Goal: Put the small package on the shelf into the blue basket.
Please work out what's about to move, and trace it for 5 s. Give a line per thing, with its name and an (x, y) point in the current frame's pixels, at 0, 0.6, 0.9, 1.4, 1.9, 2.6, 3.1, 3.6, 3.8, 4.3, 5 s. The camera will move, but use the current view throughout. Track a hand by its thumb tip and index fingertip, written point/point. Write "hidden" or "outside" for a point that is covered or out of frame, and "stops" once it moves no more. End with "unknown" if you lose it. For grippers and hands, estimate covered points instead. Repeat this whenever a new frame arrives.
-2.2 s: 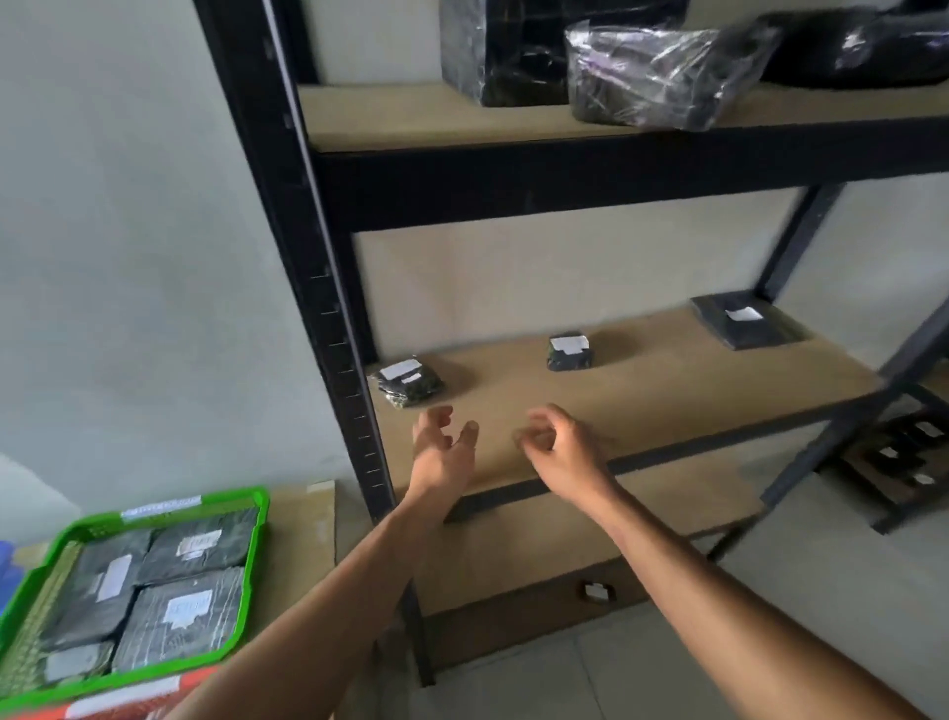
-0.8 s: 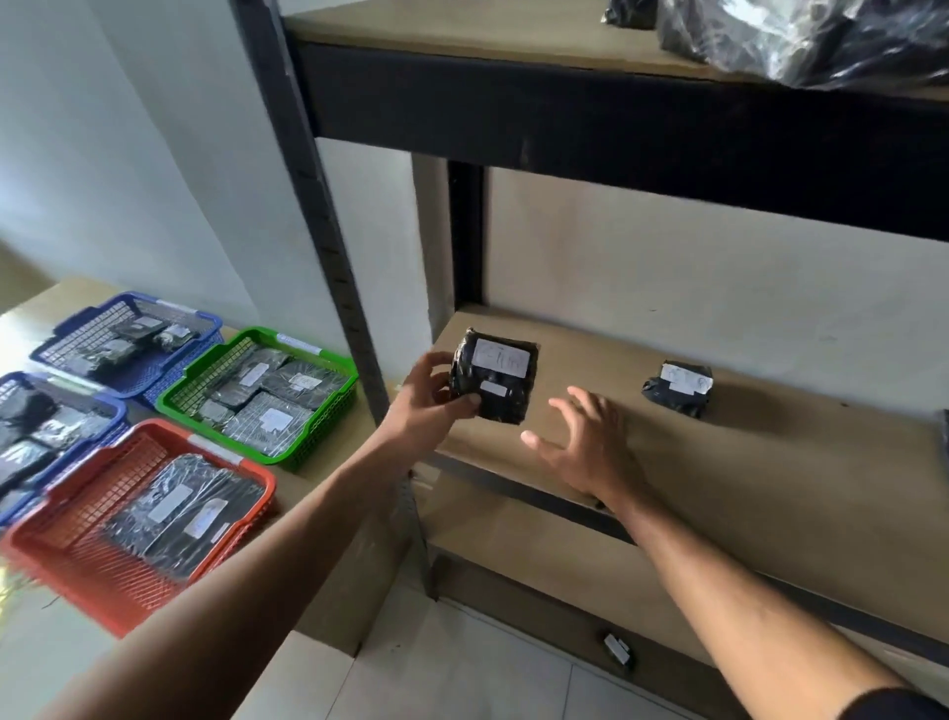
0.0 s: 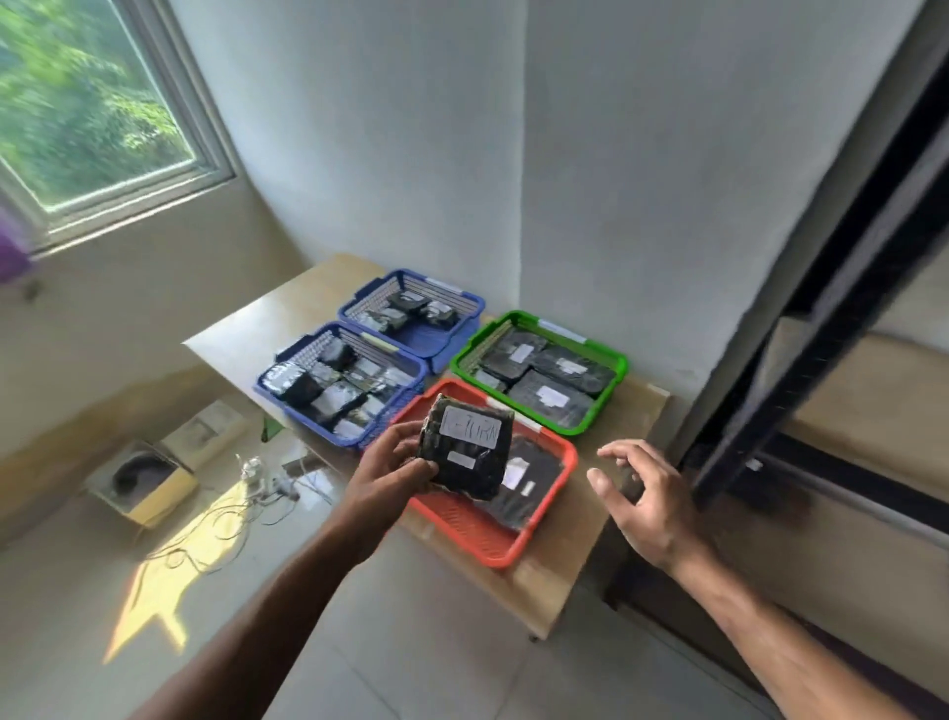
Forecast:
small square black wrapped package: (467, 445) (355, 337) (379, 315) (411, 319) (424, 329) stops
left hand: (432, 472)/(434, 437) (334, 342)/(339, 334) (360, 313)/(363, 314) (401, 320)/(403, 310) (408, 342)/(428, 330) (414, 323)/(432, 304) (515, 365)/(557, 321) (794, 500)/(837, 432) (908, 522)/(938, 472) outside outside
right hand: (596, 474)/(598, 464) (441, 365)/(446, 359) (420, 330)/(446, 325) (443, 347)/(464, 340) (444, 345)/(457, 342) (432, 322)/(460, 320) (548, 379)/(597, 372) (837, 522)/(941, 517) outside outside outside

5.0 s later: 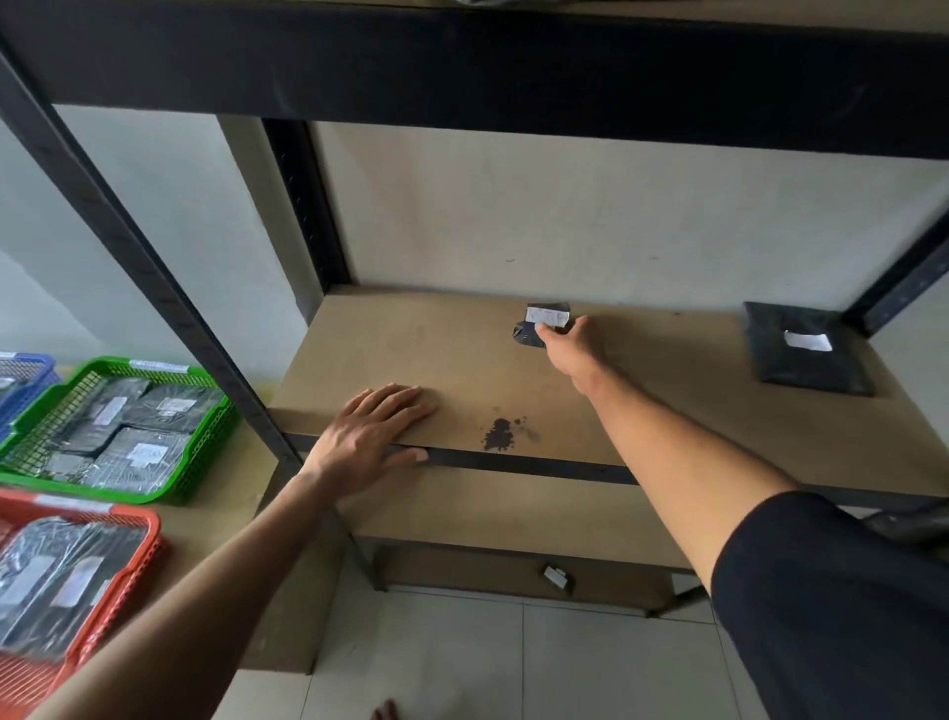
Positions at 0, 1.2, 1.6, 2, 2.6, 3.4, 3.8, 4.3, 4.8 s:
tiny black package with white label: (543, 325) (356, 475) outside outside outside outside outside outside outside
left hand: (425, 449)/(429, 401) (290, 548)/(289, 492) outside outside outside outside outside outside outside
right hand: (535, 328)/(546, 335) (365, 508)/(395, 473) outside/(36, 613) outside outside outside/(3, 381) (10, 409)/(33, 386) (22, 414)/(29, 398) outside

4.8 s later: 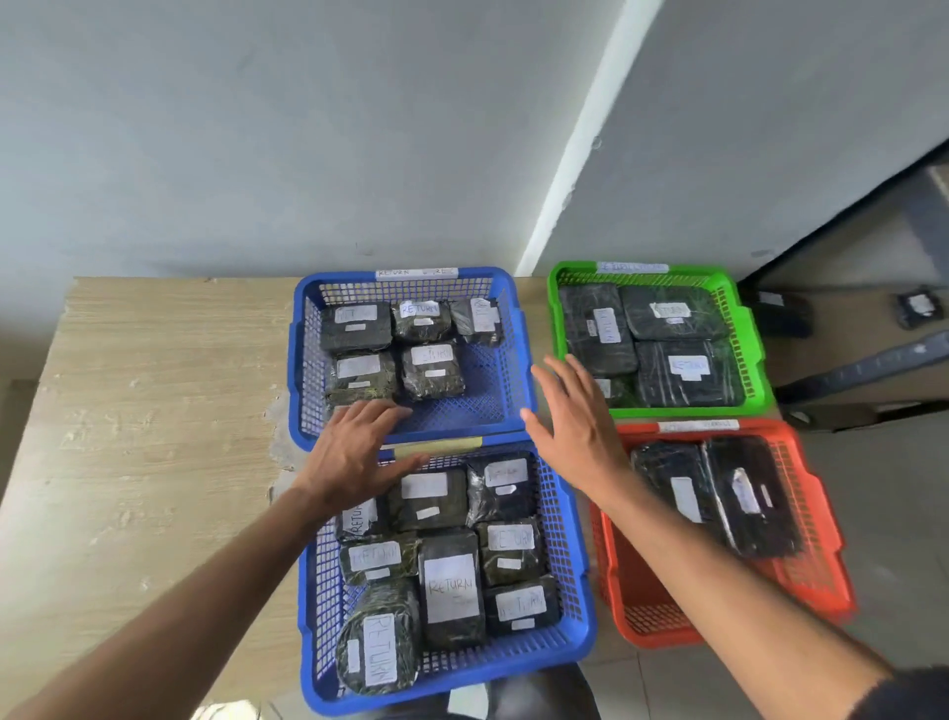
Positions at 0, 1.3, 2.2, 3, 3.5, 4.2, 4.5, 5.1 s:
black plastic pouch labelled RETURN: (918, 307) (918, 307) (918, 307) (916, 311) outside outside outside (923, 565)
left hand: (427, 454)/(408, 413) outside outside (932, 398)/(900, 364) (943, 397)/(904, 363) outside outside (839, 690)/(810, 658)
right hand: (528, 410)/(541, 371) outside outside (926, 314)/(940, 310) outside outside outside (928, 562)/(924, 524)

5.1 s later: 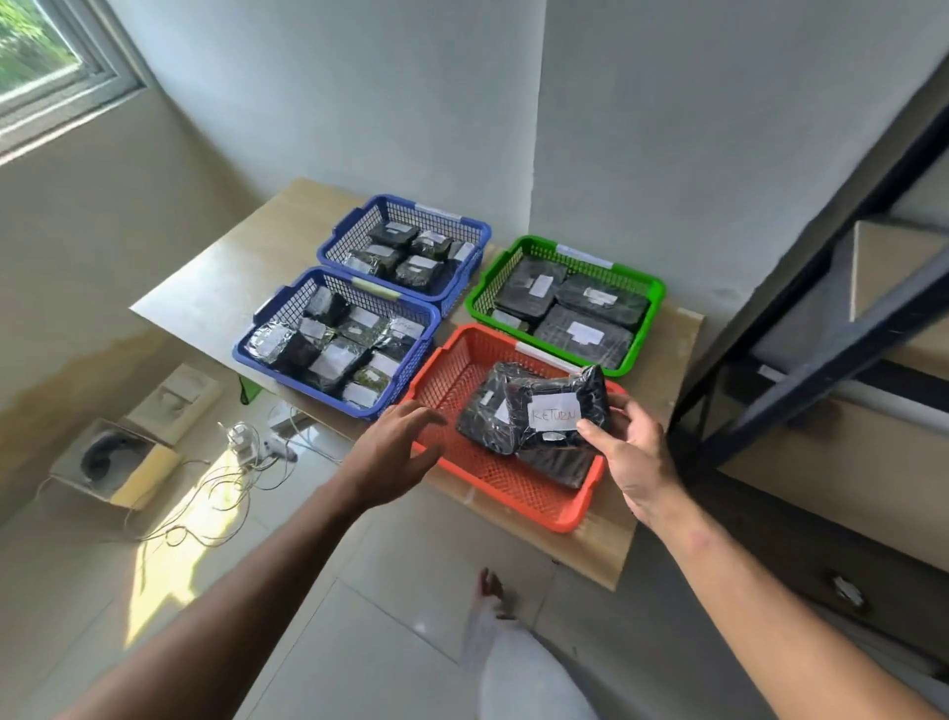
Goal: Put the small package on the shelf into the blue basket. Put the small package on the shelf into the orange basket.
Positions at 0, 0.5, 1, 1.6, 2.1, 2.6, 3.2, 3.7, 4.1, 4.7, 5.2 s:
black plastic pouch labelled RETURN: (558, 410) (476, 333) (434, 256) (441, 268) (439, 287) (442, 294) (432, 280) stops
left hand: (444, 447)/(445, 426) (368, 359)/(370, 351) (331, 266)/(337, 265) (395, 274)/(414, 261) (395, 273)/(412, 266) (393, 272)/(410, 267) (387, 263)/(398, 262) (403, 283)/(425, 271) (537, 433)/(568, 419) (841, 666)/(866, 618) outside
right hand: (577, 426)/(589, 398) (491, 337)/(500, 318) (433, 256)/(452, 225) (444, 253)/(450, 243) (431, 275)/(449, 254) (427, 293)/(435, 275) (425, 274)/(431, 258) (460, 297)/(476, 288) (643, 514)/(682, 511) outside outside

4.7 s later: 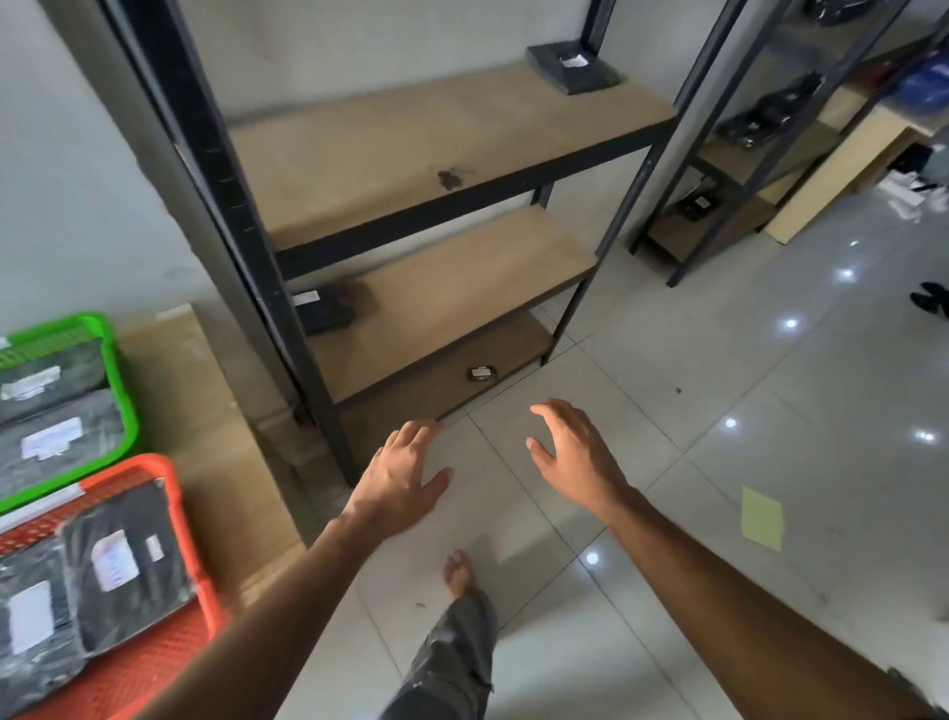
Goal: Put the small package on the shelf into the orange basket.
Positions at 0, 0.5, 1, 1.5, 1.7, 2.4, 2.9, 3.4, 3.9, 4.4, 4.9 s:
small flat olive-green package: (482, 373) (482, 373) (482, 373) (482, 374) (484, 373) (536, 373) (437, 424) (110, 626) outside outside outside
left hand: (452, 469)/(441, 422) (524, 381)/(508, 362) (506, 393)/(490, 382) (467, 401)/(460, 387) (466, 400)/(460, 386) (519, 413)/(498, 395) (390, 534)/(336, 509) outside outside outside outside
right hand: (531, 442)/(536, 414) (573, 364)/(570, 347) (518, 374)/(513, 362) (490, 379)/(485, 368) (490, 379)/(487, 369) (549, 375)/(543, 364) (464, 432)/(439, 397) (159, 631)/(127, 579) outside outside outside

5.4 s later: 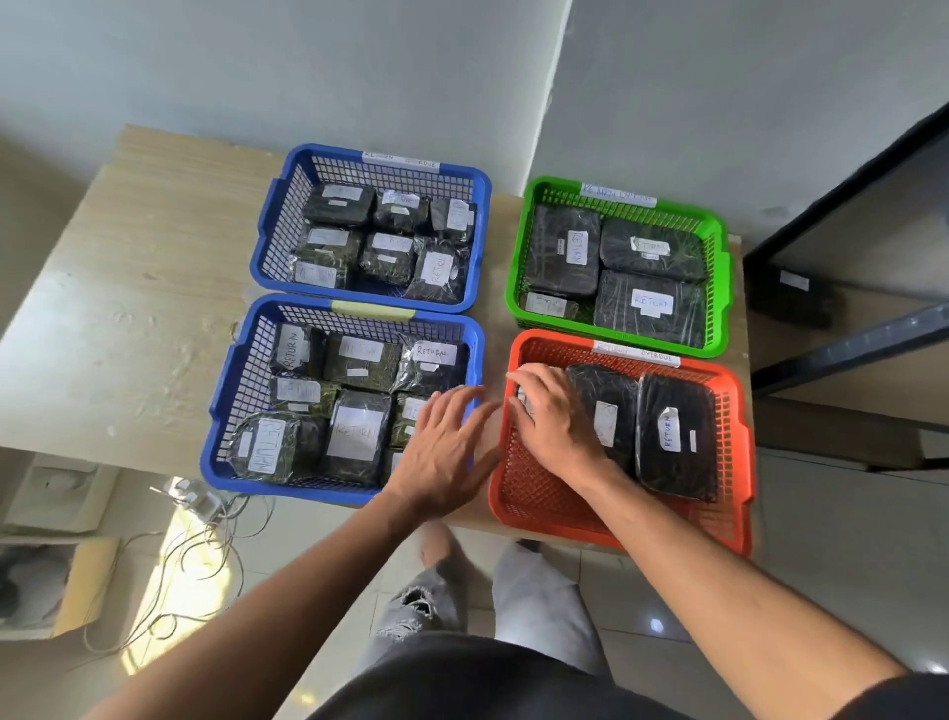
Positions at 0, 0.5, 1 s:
left hand: (501, 448)/(495, 402) (310, 448)/(300, 407) (321, 433)/(310, 399)
right hand: (517, 394)/(514, 371) (358, 446)/(364, 390) (360, 460)/(364, 394)

